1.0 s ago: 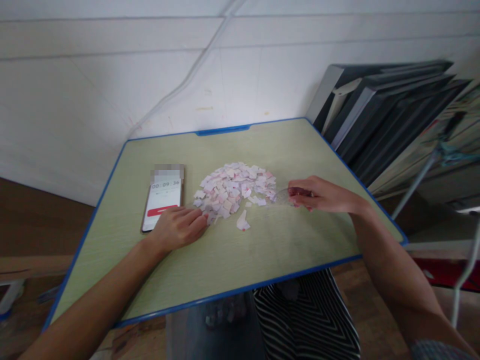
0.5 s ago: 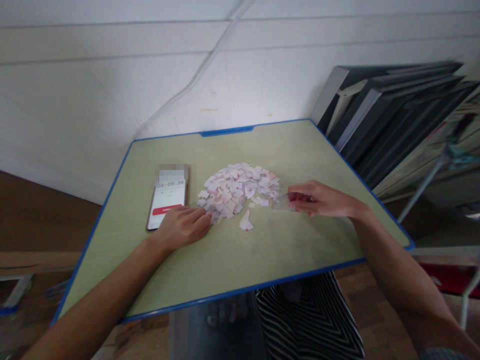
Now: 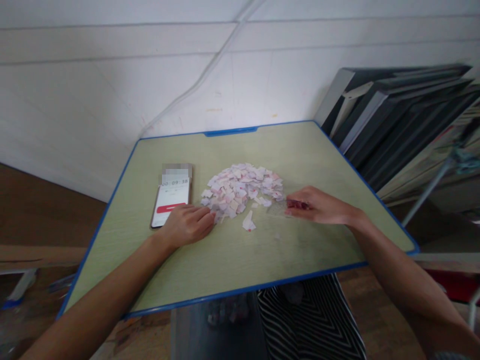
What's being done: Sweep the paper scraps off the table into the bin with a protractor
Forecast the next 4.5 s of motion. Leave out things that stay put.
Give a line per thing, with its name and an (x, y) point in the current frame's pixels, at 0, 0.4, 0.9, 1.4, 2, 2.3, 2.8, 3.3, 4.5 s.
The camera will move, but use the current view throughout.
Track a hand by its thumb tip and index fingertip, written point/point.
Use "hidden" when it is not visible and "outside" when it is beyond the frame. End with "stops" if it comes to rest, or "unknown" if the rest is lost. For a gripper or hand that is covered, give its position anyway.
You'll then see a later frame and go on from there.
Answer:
clear plastic protractor: (282, 209) (274, 203) (269, 213) (273, 206) (289, 197) (284, 202) (289, 205) (291, 209) (267, 218)
right hand: (285, 215)/(298, 219) (276, 210)/(284, 211) (274, 215)/(280, 215) (280, 209)/(285, 210) (288, 199)/(293, 203) (284, 202)/(288, 205) (293, 205)/(299, 209) (293, 210)/(301, 213) (274, 222)/(278, 224)

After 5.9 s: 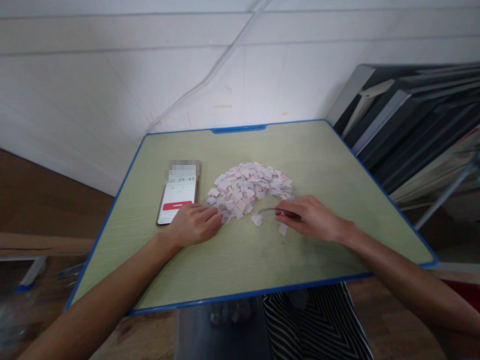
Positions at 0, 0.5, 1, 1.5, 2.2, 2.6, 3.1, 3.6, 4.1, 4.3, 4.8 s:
clear plastic protractor: (272, 215) (305, 213) (286, 223) (281, 221) (285, 212) (282, 223) (281, 223) (283, 220) (285, 213) stops
small bunch of paper scraps: (257, 219) (262, 221) (262, 221) (261, 223) (261, 228) (260, 228) (260, 229) (264, 225) stops
right hand: (277, 219)/(279, 221) (307, 216)/(312, 220) (292, 226)/(302, 229) (286, 226)/(295, 229) (291, 214)/(299, 219) (291, 225)/(300, 229) (287, 225)/(294, 230) (289, 219)/(294, 223) stops

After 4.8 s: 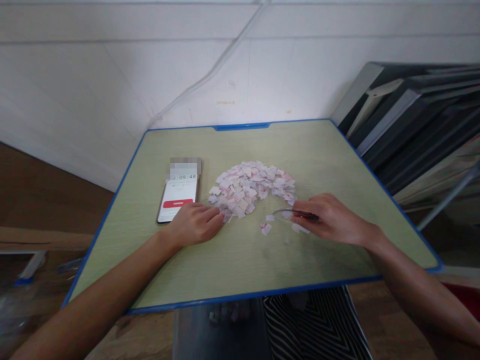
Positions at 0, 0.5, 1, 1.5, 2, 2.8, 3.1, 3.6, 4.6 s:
clear plastic protractor: (288, 215) (289, 216) (290, 224) (290, 224) (302, 212) (284, 225) (291, 227) (288, 234) (296, 223)
small bunch of paper scraps: (267, 226) (267, 226) (267, 226) (267, 226) (306, 223) hidden hidden hidden (295, 228)
right hand: (291, 218)/(295, 221) (298, 219)/(299, 225) (298, 226)/(301, 230) (300, 228)/(299, 229) (312, 213)/(312, 218) (291, 227)/(294, 230) (297, 225)/(299, 229) (296, 234)/(299, 238) (303, 224)/(305, 229)

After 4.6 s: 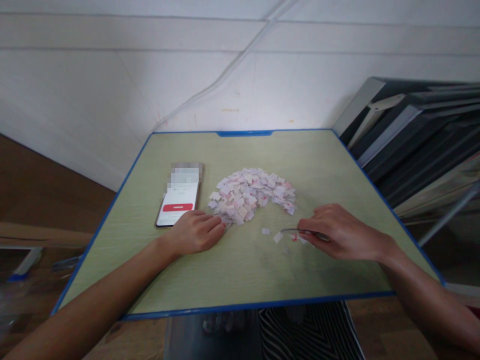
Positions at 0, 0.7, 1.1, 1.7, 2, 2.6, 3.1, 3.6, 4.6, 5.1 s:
clear plastic protractor: (295, 233) (284, 226) (283, 231) (301, 230) (304, 226) (303, 250) (240, 263) (237, 248) (226, 272) (223, 296)
small bunch of paper scraps: (294, 238) (291, 236) (291, 236) (301, 237) (303, 235) (302, 245) stops
left hand: (224, 225)/(214, 236) (225, 226)/(215, 237) (225, 227)/(214, 237) (225, 226)/(214, 237) (225, 226)/(214, 236) (223, 226)/(217, 232) (222, 225)/(216, 228) stops
right hand: (302, 235)/(305, 239) (292, 232)/(293, 234) (290, 233)/(292, 236) (306, 230)/(310, 237) (311, 229)/(314, 234) (307, 255)/(304, 256) (249, 268)/(248, 269) (245, 253)/(248, 255) (231, 281)/(236, 277) (231, 300)/(237, 296)

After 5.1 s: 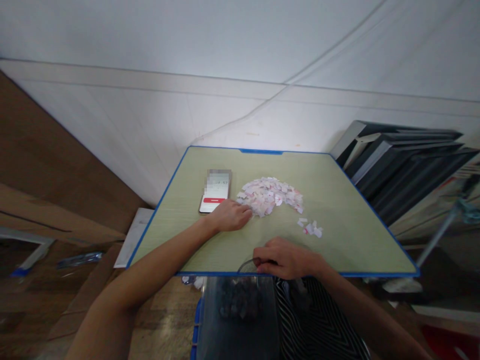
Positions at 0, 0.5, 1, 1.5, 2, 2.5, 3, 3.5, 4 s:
clear plastic protractor: (250, 266) (260, 253) (295, 215) (300, 220) (313, 218) (327, 235) (312, 245) (309, 258) (314, 264)
small bunch of paper scraps: (311, 228) (311, 228) (311, 228) (311, 228) (308, 232) (317, 256) (316, 262) (322, 271) (324, 276)
right hand: (257, 267)/(259, 268) (269, 258)/(271, 260) (297, 216)/(298, 219) (305, 224)/(307, 229) (318, 220)/(316, 224) (332, 237)/(330, 238) (317, 243)/(309, 237) (313, 255)/(304, 249) (319, 263)/(309, 259)

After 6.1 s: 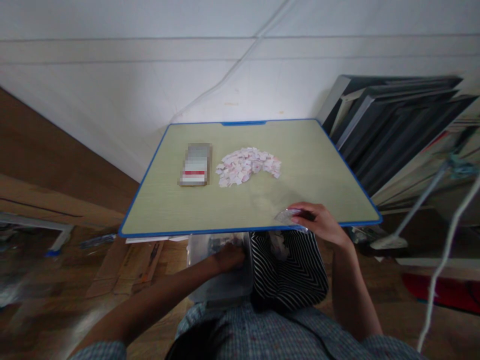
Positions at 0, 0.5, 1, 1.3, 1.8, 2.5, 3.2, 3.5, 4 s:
single white paper scrap: hidden hidden hidden hidden hidden hidden hidden (266, 214) (264, 204)
left hand: (244, 262)/(242, 260) (242, 264)/(240, 261) (232, 258)/(232, 262) (238, 259)/(242, 265) (231, 256)/(233, 260) (242, 259)/(239, 257) (235, 259)/(234, 267) (264, 218)/(264, 223) (252, 251)/(254, 232)
right hand: (292, 218)/(287, 211) (292, 218)/(287, 211) (292, 219)/(287, 211) (293, 218)/(287, 212) (292, 218)/(287, 211) (293, 218)/(288, 212) (293, 219)/(287, 212) (296, 213)/(293, 205) (297, 210)/(293, 202)

